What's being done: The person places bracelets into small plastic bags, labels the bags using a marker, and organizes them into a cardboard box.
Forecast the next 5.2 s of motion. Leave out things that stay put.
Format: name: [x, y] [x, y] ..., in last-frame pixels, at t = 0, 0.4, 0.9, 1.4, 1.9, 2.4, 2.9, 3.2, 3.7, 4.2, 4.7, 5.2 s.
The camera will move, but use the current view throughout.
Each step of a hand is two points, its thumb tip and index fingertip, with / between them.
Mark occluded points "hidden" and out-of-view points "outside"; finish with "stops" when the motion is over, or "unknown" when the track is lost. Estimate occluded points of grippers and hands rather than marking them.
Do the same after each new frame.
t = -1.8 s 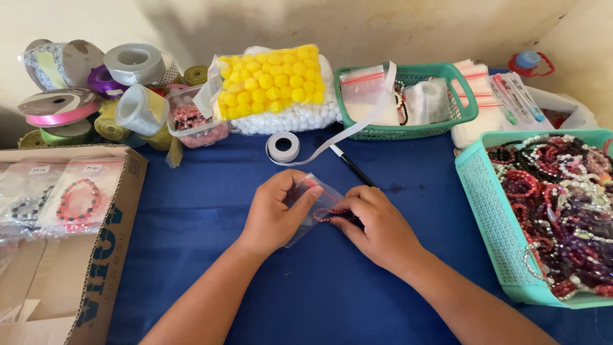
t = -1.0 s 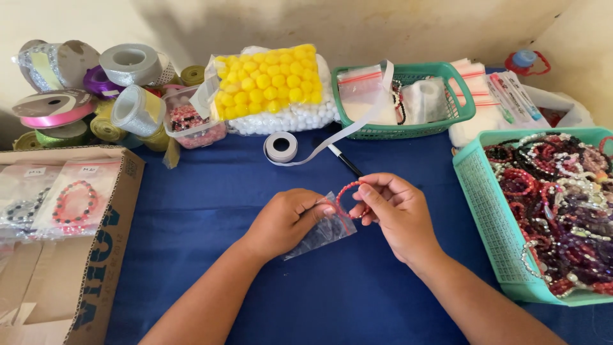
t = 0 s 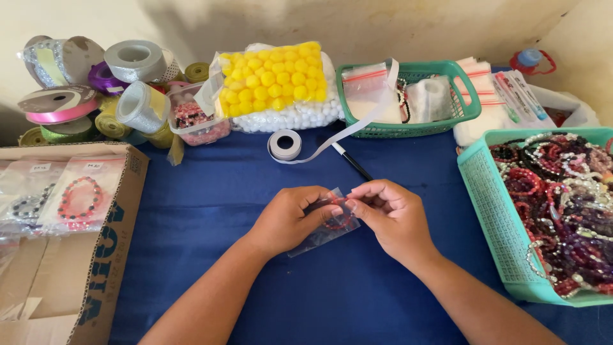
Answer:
orange-red bead bracelet: [339, 215] [326, 217] [327, 215] [330, 240] [329, 246] [327, 250] [328, 247] [325, 241] [196, 221] [185, 220] [173, 218] [173, 218]
small clear zip bag: [325, 226] [323, 220] [327, 209] [329, 223] [328, 230] [326, 232] [328, 228] [323, 222] [201, 205] [176, 202] stops
left hand: [338, 212]/[335, 207] [333, 204]/[335, 200] [321, 182]/[323, 181] [330, 198]/[336, 193] [337, 203]/[340, 200] [336, 202]/[337, 204] [310, 195]/[314, 196] [310, 192]/[310, 189] [176, 176]/[177, 175] [216, 182]/[175, 168] [252, 176]/[179, 158] [384, 241]/[378, 211]
right hand: [353, 204]/[352, 195] [355, 207]/[342, 191] [350, 204]/[354, 175] [351, 211]/[348, 190] [354, 204]/[347, 200] [347, 204]/[343, 206] [352, 201]/[350, 204] [352, 199]/[351, 181] [352, 199]/[353, 181] [354, 197]/[354, 182] [349, 200]/[350, 185] [412, 200]/[416, 189]

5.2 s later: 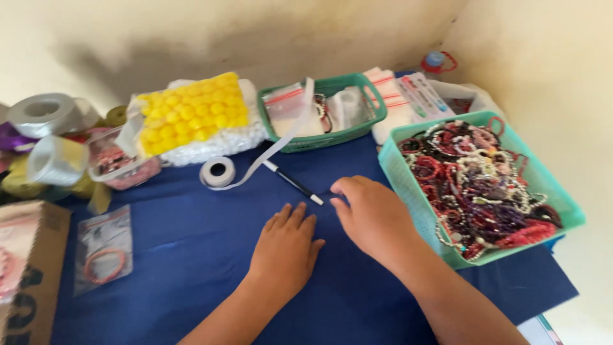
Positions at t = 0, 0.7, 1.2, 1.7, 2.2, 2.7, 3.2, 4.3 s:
red double-loop bead bracelet: hidden [427, 167] [457, 150] [401, 163] [284, 236] [275, 234] [272, 249] [283, 230]
left hand: [321, 243]/[312, 216] [422, 171]/[414, 168] [446, 182]/[442, 172] [374, 147]/[375, 148] [258, 224]/[254, 213] [245, 216]/[245, 202] [265, 231]/[280, 211] [271, 241]/[266, 197]
right hand: [335, 201]/[337, 191] [429, 189]/[429, 182] [463, 132]/[462, 132] [442, 146]/[443, 130] [301, 227]/[303, 209] [296, 248]/[298, 236] [278, 251]/[269, 241] [292, 237]/[285, 224]

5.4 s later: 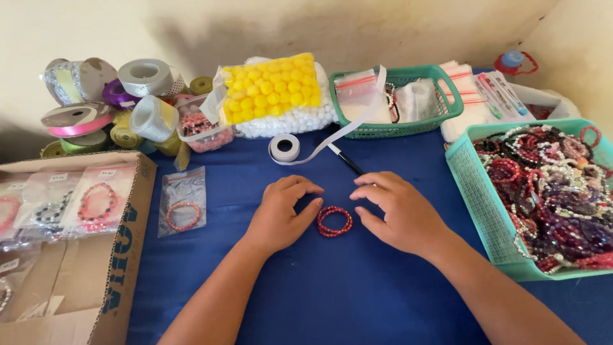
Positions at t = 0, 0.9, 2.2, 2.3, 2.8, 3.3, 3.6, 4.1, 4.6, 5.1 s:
small clear zip bag: [356, 91] [360, 91] [302, 183] [301, 180] [314, 164] [317, 166] [318, 165] [321, 174] [309, 171] [288, 177]
left hand: [319, 202]/[320, 194] [342, 90]/[347, 84] [313, 180]/[301, 172] [325, 188]/[309, 182] [321, 194]/[318, 178] [308, 187]/[318, 179] [311, 189]/[319, 179] [311, 190]/[313, 175] [312, 200]/[316, 182] [300, 195]/[299, 193]
right hand: [359, 213]/[357, 199] [364, 87]/[367, 72] [331, 189]/[327, 186] [332, 188]/[328, 186] [324, 199]/[325, 194] [323, 202]/[321, 196] [319, 205]/[320, 197] [332, 189]/[335, 188] [330, 189]/[330, 184] [336, 236]/[331, 203]

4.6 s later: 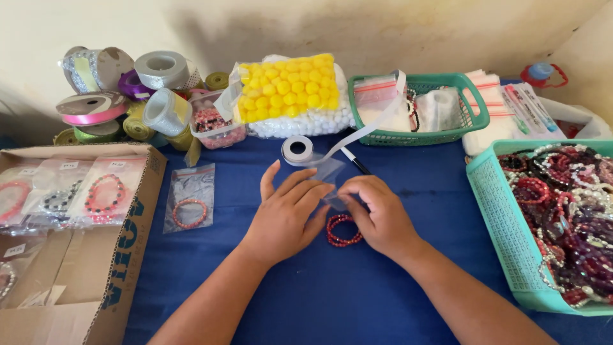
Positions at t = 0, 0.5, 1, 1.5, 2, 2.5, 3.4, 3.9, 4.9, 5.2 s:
red double-loop bead bracelet: [344, 230] [343, 229] [351, 207] [342, 209] [336, 207] [331, 197] [333, 206] [331, 213] [323, 236] [326, 245]
small clear zip bag: [325, 180] [302, 185] [304, 199] [306, 203] [304, 199] [306, 195] [315, 199] [325, 207] [327, 217] [329, 225]
left hand: [324, 209]/[330, 191] [312, 203]/[311, 201] [319, 215]/[314, 210] [325, 221]/[328, 205] [328, 218]/[331, 207] [323, 204]/[326, 188] [332, 215]/[339, 193] [330, 205]/[338, 194] [316, 186]/[331, 177] [325, 197]/[331, 197]
right hand: [344, 199]/[344, 194] [347, 249]/[344, 213] [353, 215]/[355, 204] [348, 217]/[350, 206] [342, 218]/[346, 206] [349, 213]/[344, 190] [349, 206]/[346, 196] [347, 218]/[337, 207] [351, 207]/[343, 203] [351, 202]/[343, 198]

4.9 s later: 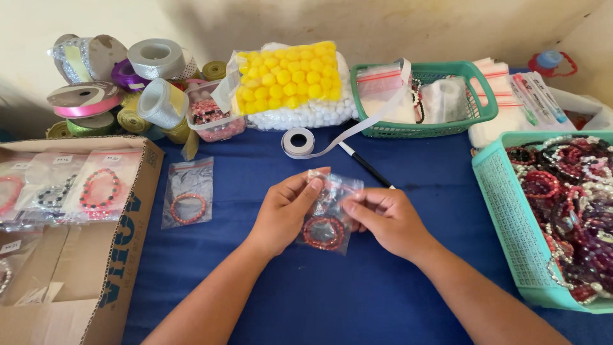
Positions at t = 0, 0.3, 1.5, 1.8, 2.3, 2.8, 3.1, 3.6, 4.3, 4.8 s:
red double-loop bead bracelet: [324, 233] [327, 242] [321, 245] [322, 242] [309, 231] [281, 218] [212, 201] [202, 204] [188, 209] [188, 209]
small clear zip bag: [329, 213] [330, 222] [324, 226] [325, 222] [313, 210] [280, 201] [211, 183] [193, 173] [189, 192] [189, 192]
left hand: [317, 181]/[332, 172] [326, 193]/[332, 193] [327, 197]/[329, 197] [311, 189]/[312, 191] [304, 183]/[304, 179] [280, 202]/[249, 160] [192, 175]/[177, 156] [201, 179]/[196, 178] [335, 197]/[327, 196] [339, 215]/[335, 208]
right hand: [352, 202]/[344, 199] [353, 198]/[345, 194] [347, 201]/[343, 206] [349, 198]/[345, 203] [326, 227]/[344, 167] [299, 211]/[296, 203] [233, 192]/[229, 183] [236, 188]/[234, 173] [347, 211]/[347, 197] [353, 228]/[354, 211]

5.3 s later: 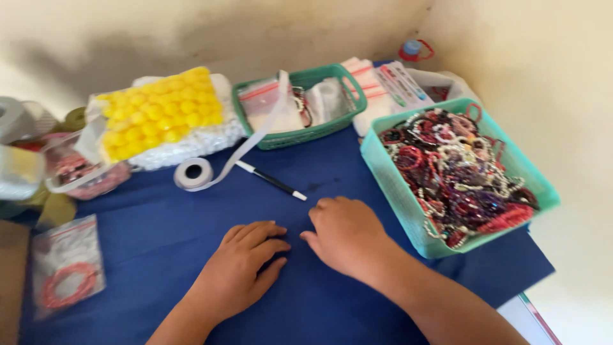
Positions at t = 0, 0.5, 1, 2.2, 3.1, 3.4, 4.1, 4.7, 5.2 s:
small red bead bracelet: hidden hidden [409, 160] [300, 209] [259, 211] [255, 214] stops
small clear zip bag: hidden hidden hidden hidden [255, 105] [255, 105] [264, 109] [267, 101] [188, 100]
left hand: [280, 264]/[285, 247] [354, 265]/[355, 246] [402, 168]/[401, 150] [303, 206]/[299, 202] [243, 220]/[256, 204] [241, 217]/[254, 207] [232, 193]/[231, 169] [255, 99]/[255, 86] [159, 116]/[158, 111]
right hand: [306, 236]/[320, 225] [449, 161]/[440, 154] [416, 168]/[404, 153] [407, 156]/[408, 138] [280, 225]/[264, 214] [287, 189]/[275, 173] [269, 98]/[274, 77] [272, 88]/[274, 83] [211, 106]/[225, 107]

